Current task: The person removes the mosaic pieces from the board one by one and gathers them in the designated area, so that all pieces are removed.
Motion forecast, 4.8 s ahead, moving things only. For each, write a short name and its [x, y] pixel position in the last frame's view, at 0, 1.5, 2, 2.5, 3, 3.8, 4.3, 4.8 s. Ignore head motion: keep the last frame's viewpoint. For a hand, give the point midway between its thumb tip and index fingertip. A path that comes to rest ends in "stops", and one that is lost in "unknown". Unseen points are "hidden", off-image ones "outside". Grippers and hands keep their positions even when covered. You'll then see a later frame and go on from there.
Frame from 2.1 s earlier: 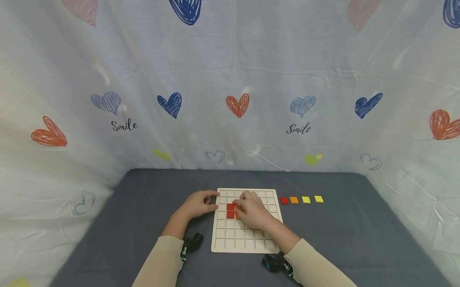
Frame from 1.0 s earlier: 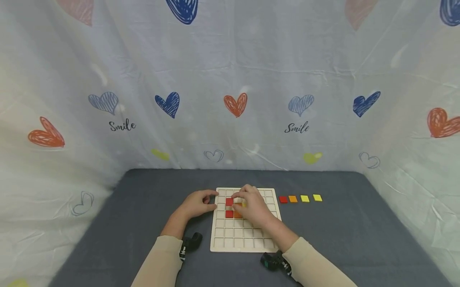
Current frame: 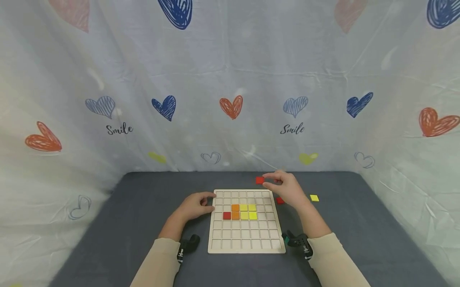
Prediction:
red square mosaic tile: [259, 181] [282, 208] stops
right hand: [261, 181] [283, 207] [285, 209] [280, 190] [264, 185] [239, 202] [236, 207] [235, 207]

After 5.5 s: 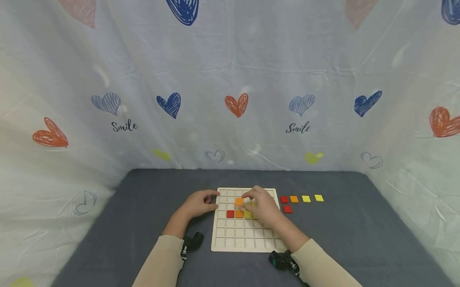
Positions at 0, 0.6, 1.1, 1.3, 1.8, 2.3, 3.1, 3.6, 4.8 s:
orange square mosaic tile: [239, 202] [256, 186] [277, 175] [285, 175] [297, 186] [298, 204] [298, 209] stops
right hand: [239, 203] [257, 188] [279, 177] [288, 176] [299, 188] [300, 205] [298, 197] [286, 183] [249, 206]

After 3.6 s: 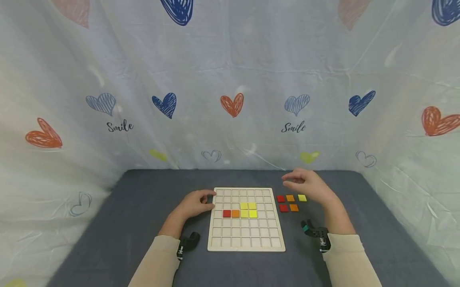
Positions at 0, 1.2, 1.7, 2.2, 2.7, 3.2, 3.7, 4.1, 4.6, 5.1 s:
yellow square mosaic tile: [244, 206] [244, 206] [244, 206] [244, 205] [244, 202] [254, 185] [272, 178] [291, 180] [303, 190] [304, 203]
right hand: [281, 183] [245, 206] [244, 205] [244, 205] [244, 202] [256, 187] [275, 179] [294, 181] [304, 191] [308, 204]

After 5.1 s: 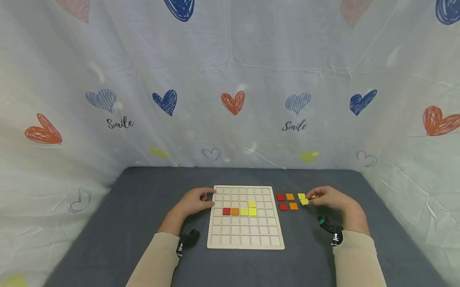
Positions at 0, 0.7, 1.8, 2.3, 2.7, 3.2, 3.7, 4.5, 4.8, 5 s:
yellow square mosaic tile: [252, 204] [252, 204] [252, 204] [252, 204] [252, 204] [252, 204] [251, 204] [253, 201] [255, 199] [259, 197]
right hand: [307, 203] [307, 198] [271, 191] [257, 202] [255, 205] [254, 204] [253, 205] [254, 202] [258, 201] [260, 199]

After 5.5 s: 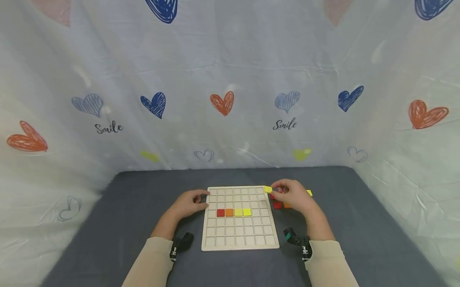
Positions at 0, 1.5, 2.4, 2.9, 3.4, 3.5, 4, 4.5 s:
yellow square mosaic tile: [268, 189] [308, 199] stops
right hand: [270, 191] [311, 200] [315, 198] [307, 186] [281, 183] [275, 183] [251, 189] [231, 200]

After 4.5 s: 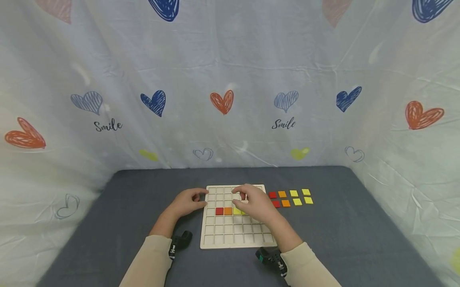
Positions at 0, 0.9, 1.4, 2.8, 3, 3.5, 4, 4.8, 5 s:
red square mosaic tile: [219, 211] [219, 211] [219, 212] [246, 192] [254, 191] [269, 195] [276, 210] [277, 215] [277, 215]
right hand: [230, 198] [220, 212] [219, 211] [248, 193] [255, 193] [269, 197] [278, 211] [274, 206] [269, 199]

